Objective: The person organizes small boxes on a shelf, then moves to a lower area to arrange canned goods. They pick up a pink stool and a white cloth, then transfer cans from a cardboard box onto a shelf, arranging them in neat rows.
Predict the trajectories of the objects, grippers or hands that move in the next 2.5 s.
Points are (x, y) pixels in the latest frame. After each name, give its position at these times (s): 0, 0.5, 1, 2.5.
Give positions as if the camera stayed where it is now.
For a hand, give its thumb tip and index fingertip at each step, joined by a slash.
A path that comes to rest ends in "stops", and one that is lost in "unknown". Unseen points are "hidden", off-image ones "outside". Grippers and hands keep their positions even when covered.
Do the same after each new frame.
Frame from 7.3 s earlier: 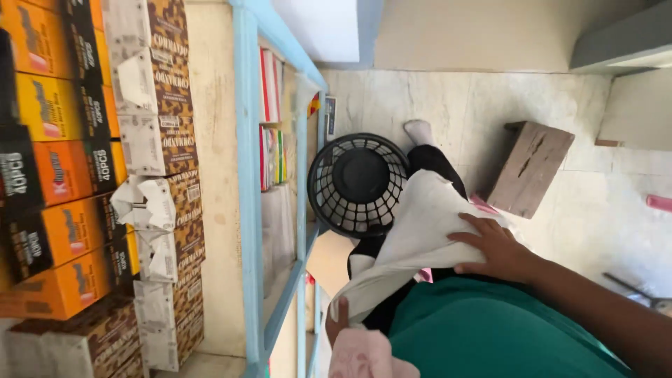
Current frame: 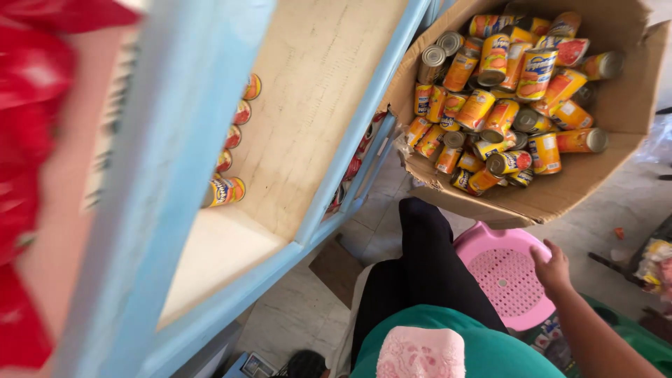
pink plastic stool: (504, 278) (520, 255) stops
cardboard box of cans: (520, 105) (508, 79) (508, 75) (493, 117)
right hand: (533, 248)/(547, 238) (519, 159)/(515, 154) (507, 144)/(500, 141) (585, 134)/(582, 123)

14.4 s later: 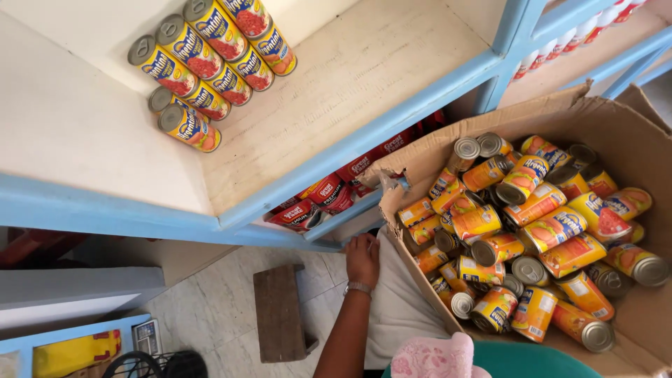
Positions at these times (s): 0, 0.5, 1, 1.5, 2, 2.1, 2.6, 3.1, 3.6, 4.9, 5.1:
yellow Argentina can with orange picture: (190, 128) (190, 128) (190, 128) (190, 128) (190, 128) (190, 128) (190, 128) (190, 128) (190, 128) (199, 101) (200, 100)
left hand: (376, 242)/(373, 241) (358, 218)/(346, 209) (385, 228)/(382, 215) (463, 220)/(465, 208) (470, 238)/(464, 200) (475, 238)/(466, 202) (460, 241)/(467, 208) (364, 188)/(365, 170) (250, 133)/(216, 111) (260, 121)/(213, 111) (259, 121)/(212, 111)

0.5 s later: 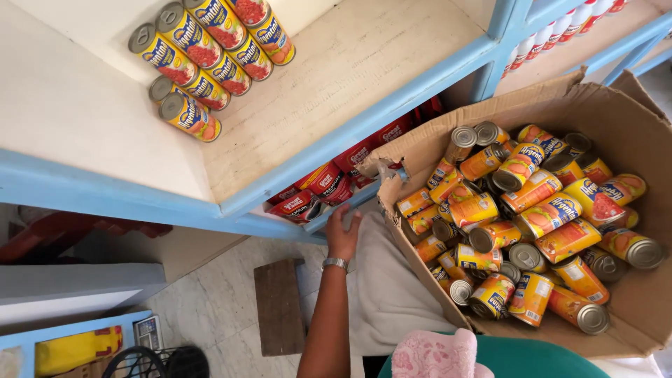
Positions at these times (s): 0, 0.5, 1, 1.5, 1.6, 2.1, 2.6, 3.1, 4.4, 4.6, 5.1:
yellow Argentina can with orange picture: (191, 118) (191, 118) (191, 118) (191, 118) (191, 118) (191, 118) (191, 118) (191, 118) (203, 100) (204, 99) (213, 97)
left hand: (359, 215)/(347, 206) (385, 223)/(382, 210) (461, 215)/(462, 203) (468, 233)/(462, 196) (473, 233)/(464, 197) (458, 235)/(464, 203) (364, 183)/(366, 165) (253, 130)/(220, 109) (262, 119)/(216, 110) (261, 119)/(216, 110) (260, 113)/(218, 110)

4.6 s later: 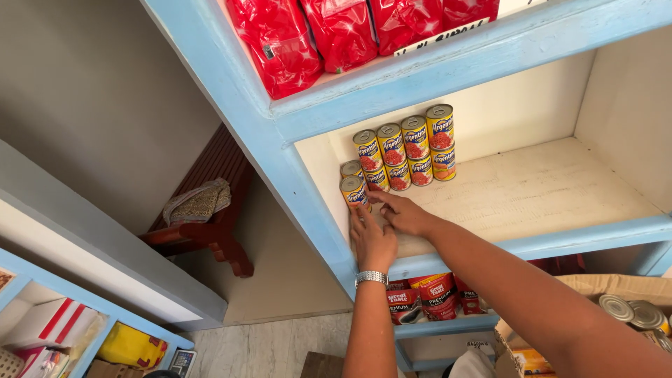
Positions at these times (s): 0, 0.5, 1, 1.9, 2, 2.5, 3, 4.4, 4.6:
yellow Argentina can with red picture: (440, 127) (440, 127) (440, 127) (440, 127) (440, 127) (447, 128) (476, 130) (469, 152) (469, 153)
left hand: (389, 223)/(357, 203) (386, 217)/(354, 204) (393, 219)/(350, 200) (438, 206)/(428, 169) (451, 193)/(440, 153) (449, 180)/(436, 142) (458, 186)/(457, 143) (439, 194)/(438, 181) (441, 194)/(435, 170)
right hand: (384, 212)/(367, 191) (383, 214)/(368, 194) (388, 201)/(375, 185) (469, 149)/(464, 131) (470, 147)/(466, 128) (458, 140)/(457, 119) (465, 133)/(485, 120) (459, 163)/(459, 145) (452, 170)/(453, 144)

